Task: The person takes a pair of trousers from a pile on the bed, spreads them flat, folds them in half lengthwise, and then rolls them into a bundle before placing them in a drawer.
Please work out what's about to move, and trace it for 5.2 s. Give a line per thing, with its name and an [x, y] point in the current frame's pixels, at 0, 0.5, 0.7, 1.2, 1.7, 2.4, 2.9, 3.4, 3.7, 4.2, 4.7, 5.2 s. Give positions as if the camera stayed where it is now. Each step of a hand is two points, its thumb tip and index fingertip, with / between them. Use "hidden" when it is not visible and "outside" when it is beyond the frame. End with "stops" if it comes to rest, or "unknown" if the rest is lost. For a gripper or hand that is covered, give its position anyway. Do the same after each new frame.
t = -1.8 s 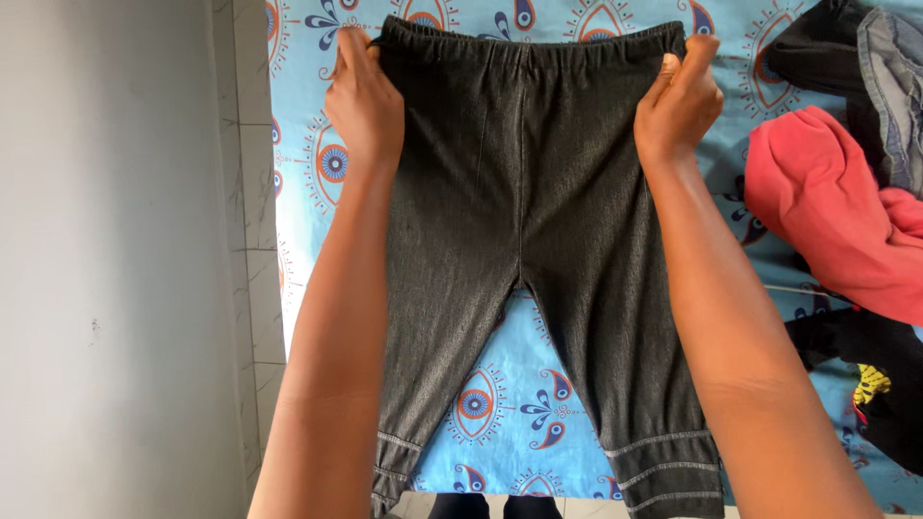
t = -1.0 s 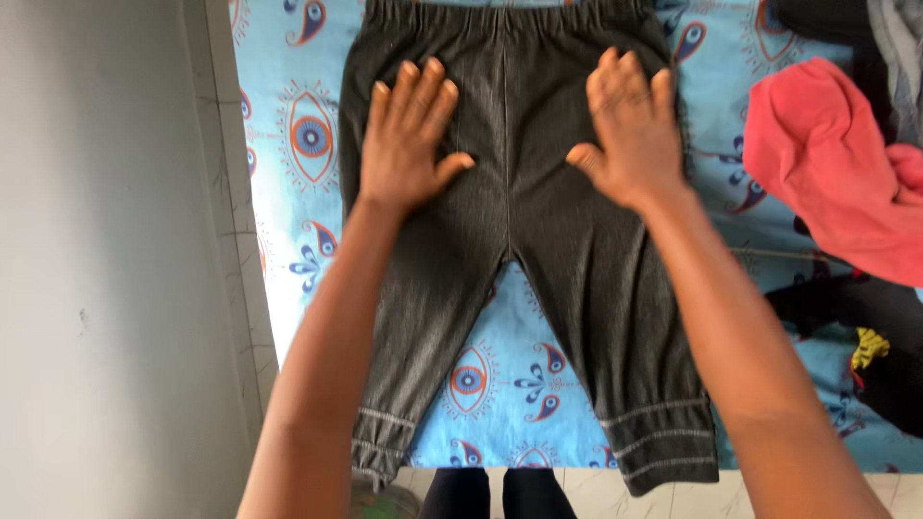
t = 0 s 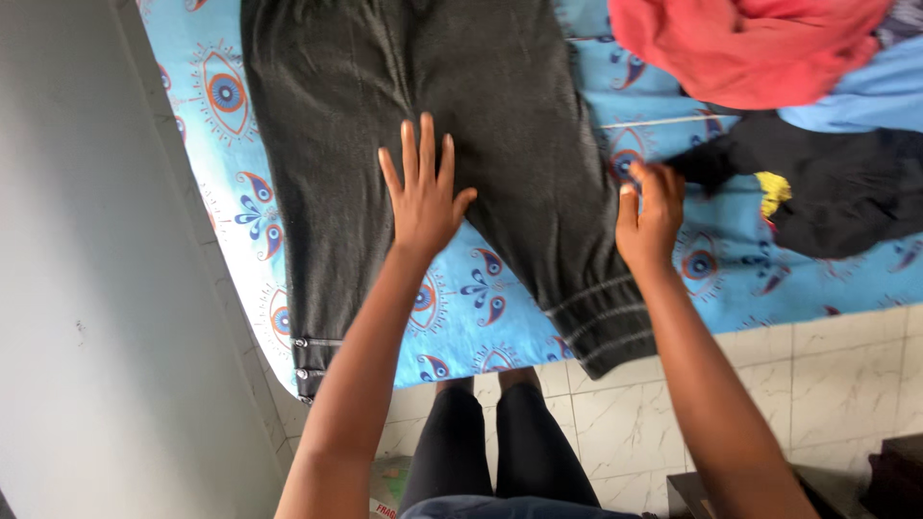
dark grey cropped trousers: [433, 144] [431, 140] [429, 136] [431, 139] [435, 142] [428, 138] [429, 143] [428, 150] [427, 148] [404, 167] [399, 164] [369, 174]
left hand: [474, 193]/[448, 139] [486, 225]/[475, 225] [475, 222]/[473, 226] [555, 300]/[556, 298] [537, 299]/[525, 301] [558, 147]/[548, 92] [575, 131]/[565, 67] [551, 227]/[537, 177] [554, 245]/[538, 188] [412, 309]/[402, 294] [312, 360]/[294, 360] [321, 383]/[302, 369]
right hand: [621, 188]/[628, 168] [613, 230]/[621, 231] [627, 233]/[629, 235] [636, 322]/[633, 307] [655, 290]/[665, 288] [614, 178]/[624, 175] [548, 263]/[580, 211] [522, 312]/[538, 262] [546, 341]/[559, 293] [454, 336]/[465, 295] [318, 275]/[308, 225] [291, 305]/[281, 248]

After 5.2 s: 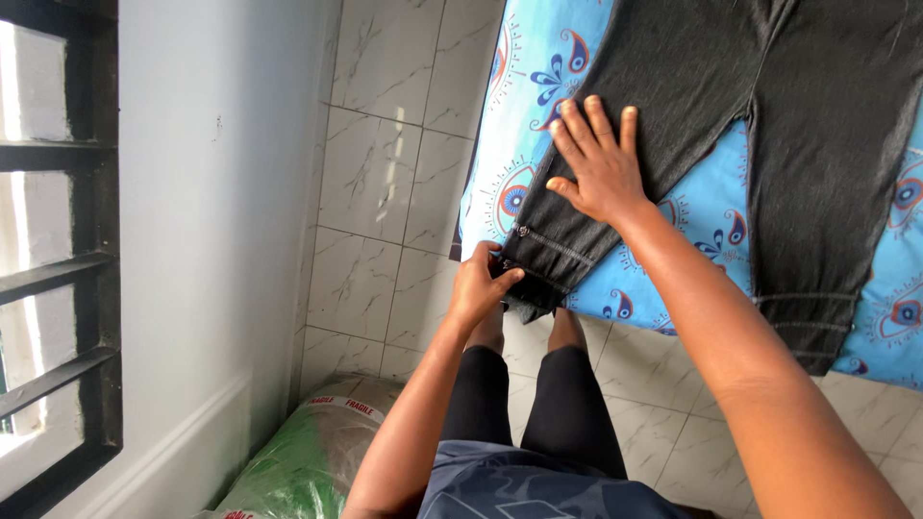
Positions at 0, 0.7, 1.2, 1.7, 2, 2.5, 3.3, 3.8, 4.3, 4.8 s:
dark grey cropped trousers: [750, 84] [754, 88] [768, 73] [764, 68] [764, 53] [770, 57] [804, 71] [860, 96] [860, 96] [869, 95]
left hand: [518, 274]/[495, 254] [474, 314]/[469, 292] [602, 206]/[608, 167] [637, 188]/[590, 131] [635, 188]/[588, 133] [634, 188]/[587, 132] [628, 210]/[611, 167] [695, 203]/[694, 185] [882, 61]/[879, 56] outside
right hand: [546, 184]/[557, 125] [518, 250]/[517, 191] [614, 135]/[625, 62] [647, 43]/outside outside outside [761, 193]/[788, 159] [814, 290]/[849, 276] [844, 296]/[883, 289] [829, 306]/[853, 298]

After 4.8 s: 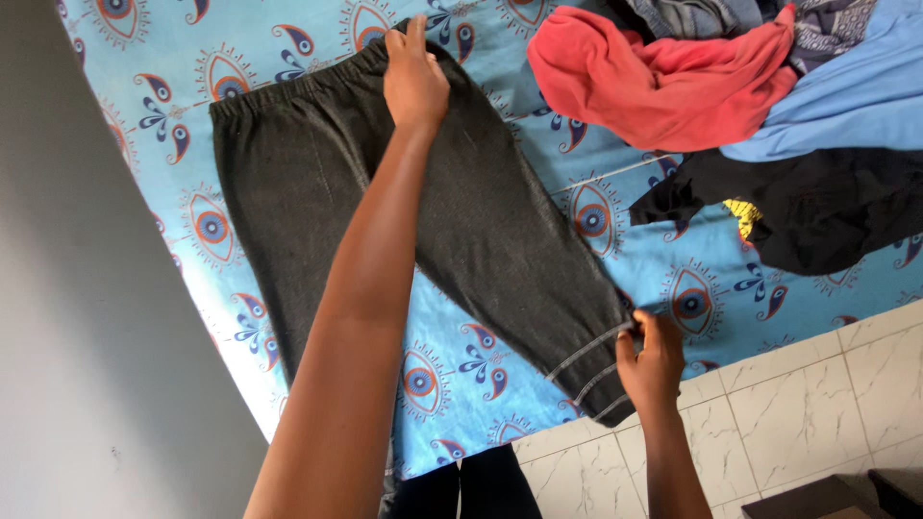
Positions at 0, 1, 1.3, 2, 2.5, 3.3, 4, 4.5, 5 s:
dark grey cropped trousers: [440, 223] [376, 267] [341, 288] [321, 283] [324, 275] [328, 297] [333, 315] [349, 316] [367, 309]
left hand: [429, 57]/[423, 23] [339, 58]/[328, 41] [272, 98]/[266, 72] [227, 146]/[225, 106] [236, 158]/[210, 130] [327, 472]/[335, 463] [344, 503]/[343, 492] [337, 502]/[327, 490] [351, 499]/[343, 497]
right hand: [624, 334]/[636, 316] [500, 461]/[494, 437] [417, 484]/[415, 457] [355, 481]/[355, 457] [352, 468]/[357, 447] [335, 485]/[336, 469] [339, 486]/[336, 475] [408, 482]/[409, 474] [412, 486]/[420, 489]

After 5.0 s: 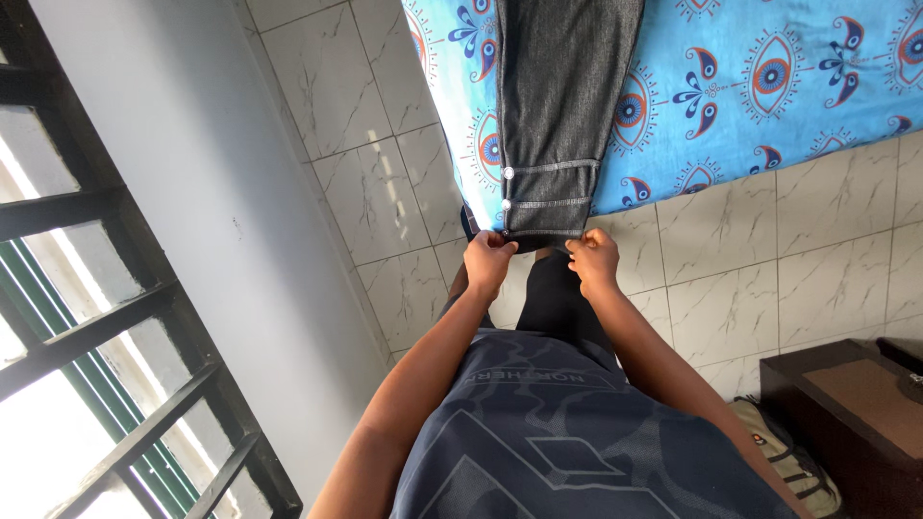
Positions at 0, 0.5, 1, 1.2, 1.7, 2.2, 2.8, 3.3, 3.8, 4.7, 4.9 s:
dark grey cropped trousers: [570, 36] [566, 39] [565, 36] [562, 31] [564, 25] [562, 25] [570, 6] outside stops
left hand: [514, 245]/[503, 246] [515, 255]/[506, 254] [513, 252]/[504, 242] [511, 253]/[507, 245] [512, 257]/[511, 253] [512, 256]/[505, 249] [539, 268]/[528, 260] [515, 260]/[515, 258] [525, 242]/[526, 241] [624, 187]/[623, 188] [609, 165]/[601, 169]
right hand: [568, 243]/[578, 244] [579, 246]/[589, 239] [565, 240]/[574, 229] [563, 242]/[567, 235] [577, 250]/[580, 243] [592, 244]/[589, 245] [626, 249]/[626, 240] [610, 253]/[610, 243] [662, 210]/[656, 204] [690, 79]/[680, 76] [649, 34]/[639, 30]

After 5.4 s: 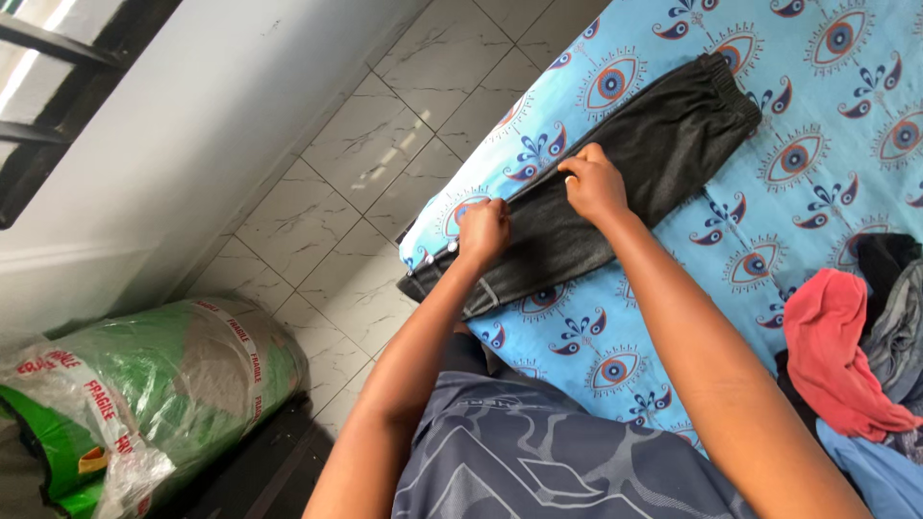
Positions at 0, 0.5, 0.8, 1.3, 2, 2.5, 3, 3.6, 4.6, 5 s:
dark grey cropped trousers: [613, 180] [615, 176] [614, 178] [604, 197] [607, 194] [602, 199] [612, 196] stops
left hand: [504, 217]/[504, 213] [507, 203]/[504, 196] [541, 230]/[541, 208] [556, 245]/[535, 200] [557, 242]/[536, 198] [592, 231]/[576, 180] [591, 231]/[572, 180] [592, 231]/[573, 182] [592, 230]/[573, 181] [599, 233]/[576, 178]
right hand: [571, 177]/[562, 168] [558, 156]/[558, 151] [551, 199]/[549, 175] [600, 157]/[604, 113] [657, 83]/[658, 72] [600, 180]/[607, 126] [690, 65]/[687, 62] [680, 79]/[679, 77] [682, 58]/[683, 59] [648, 92]/[650, 76]

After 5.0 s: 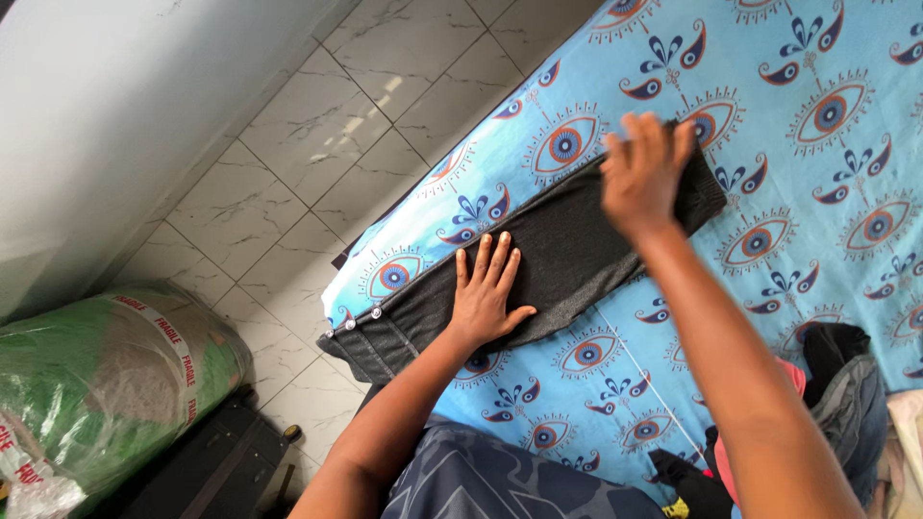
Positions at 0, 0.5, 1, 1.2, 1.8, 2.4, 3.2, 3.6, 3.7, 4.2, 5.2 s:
dark grey cropped trousers: [560, 252] [555, 261] [561, 260] [560, 253] [562, 257] [563, 256] [544, 277] [538, 268] [538, 266] [541, 267] [539, 275]
left hand: [535, 314]/[516, 250] [531, 322]/[520, 267] [504, 328]/[527, 290] [493, 320]/[526, 286] [490, 303]/[524, 281] [485, 305]/[524, 282] [380, 366]/[367, 351] [369, 318]/[364, 319] [366, 315]/[363, 317] [359, 299]/[356, 298] [407, 376]/[406, 376]
right hand: [603, 166]/[607, 148] [544, 257]/[549, 201] [565, 333]/[582, 322] [536, 326]/[558, 319] [580, 316]/[596, 308] [592, 331]/[590, 323] [574, 317]/[579, 308] [573, 316]/[579, 307] [574, 316]/[579, 307] [572, 320]/[577, 309] [584, 320]/[582, 311]

